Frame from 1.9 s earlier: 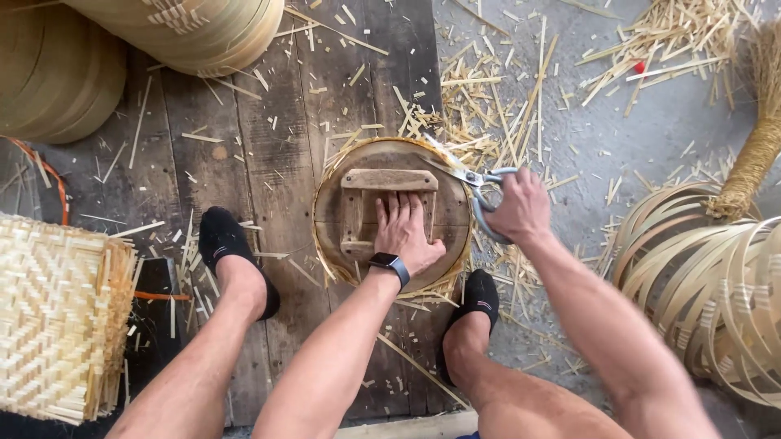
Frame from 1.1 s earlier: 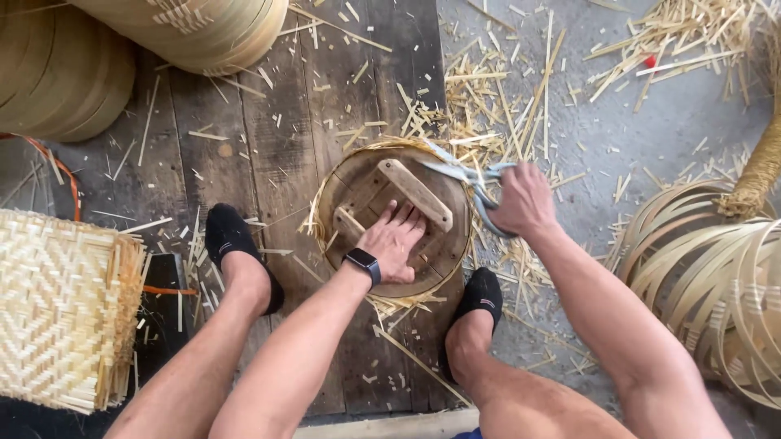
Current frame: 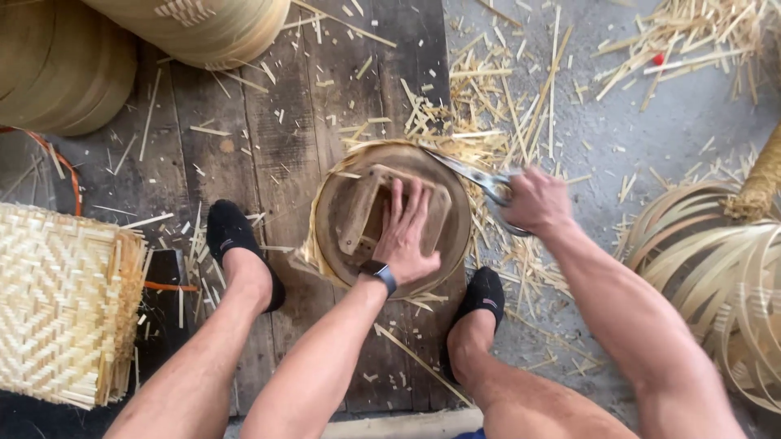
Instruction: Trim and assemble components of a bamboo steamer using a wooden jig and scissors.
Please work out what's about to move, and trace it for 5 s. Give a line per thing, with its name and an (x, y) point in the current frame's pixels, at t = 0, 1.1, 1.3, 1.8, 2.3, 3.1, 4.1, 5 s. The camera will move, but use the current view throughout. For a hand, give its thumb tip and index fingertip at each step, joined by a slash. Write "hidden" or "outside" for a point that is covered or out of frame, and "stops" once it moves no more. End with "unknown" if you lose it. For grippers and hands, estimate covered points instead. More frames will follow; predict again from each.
metal scissors: (486, 182) (489, 184) (472, 173) (479, 174) (485, 177) (473, 176) (556, 186) (538, 194)
left hand: (433, 254)/(423, 183) (446, 243)/(407, 191) (447, 250)/(413, 195) (427, 273)/(421, 209) (413, 273)/(416, 220) (438, 246)/(406, 181) (421, 207)/(430, 184) (421, 143)/(407, 146)
right hand: (501, 193)/(520, 188) (508, 202)/(521, 197) (488, 197)/(511, 177) (495, 191)/(514, 176) (504, 195)/(516, 185) (486, 199)/(509, 184) (526, 212)/(565, 211) (467, 216)/(468, 224)

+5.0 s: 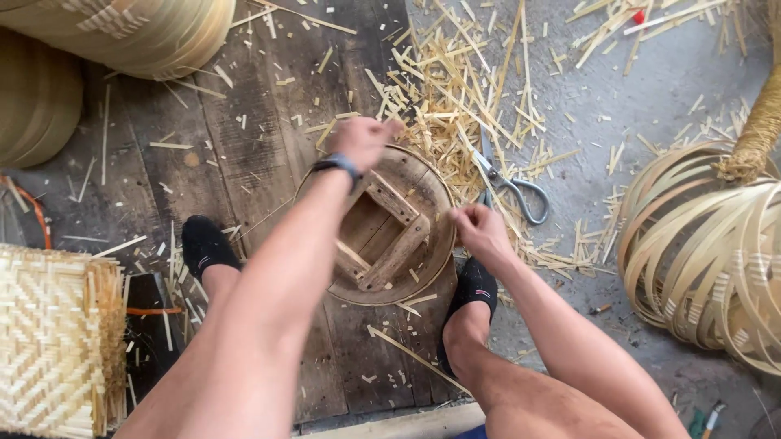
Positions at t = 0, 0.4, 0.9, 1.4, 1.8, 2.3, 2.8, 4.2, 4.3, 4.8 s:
round wooden jig: (377, 224) (378, 226) (391, 217) (384, 218) (449, 233) (639, 220) (593, 236) (359, 201) (360, 203) (354, 207)
round woven bamboo tray: (376, 224) (379, 225) (392, 212) (386, 213) (433, 190) (417, 207) hidden hidden hidden hidden
square woven bamboo mat: (44, 341) (44, 341) (44, 341) (44, 341) (44, 341) (44, 341) (44, 341) outside (35, 306) (12, 284)
left hand: (396, 144)/(382, 148) (315, 188)/(310, 184) (342, 269)/(332, 264) (337, 264)/(326, 258) (390, 269)/(373, 228) (367, 259)/(373, 258) (403, 147)/(409, 163) (102, 272)/(97, 287) (128, 252)/(124, 273) (25, 253)/(30, 240)
right hand: (451, 214)/(453, 222) (457, 231)/(459, 233) (462, 239)/(465, 242) (451, 227)/(468, 209) (475, 195)/(459, 179) (693, 251)/(657, 214) (659, 255)/(631, 222) (452, 216)/(446, 237) (452, 216)/(446, 237) (460, 219)/(450, 228)

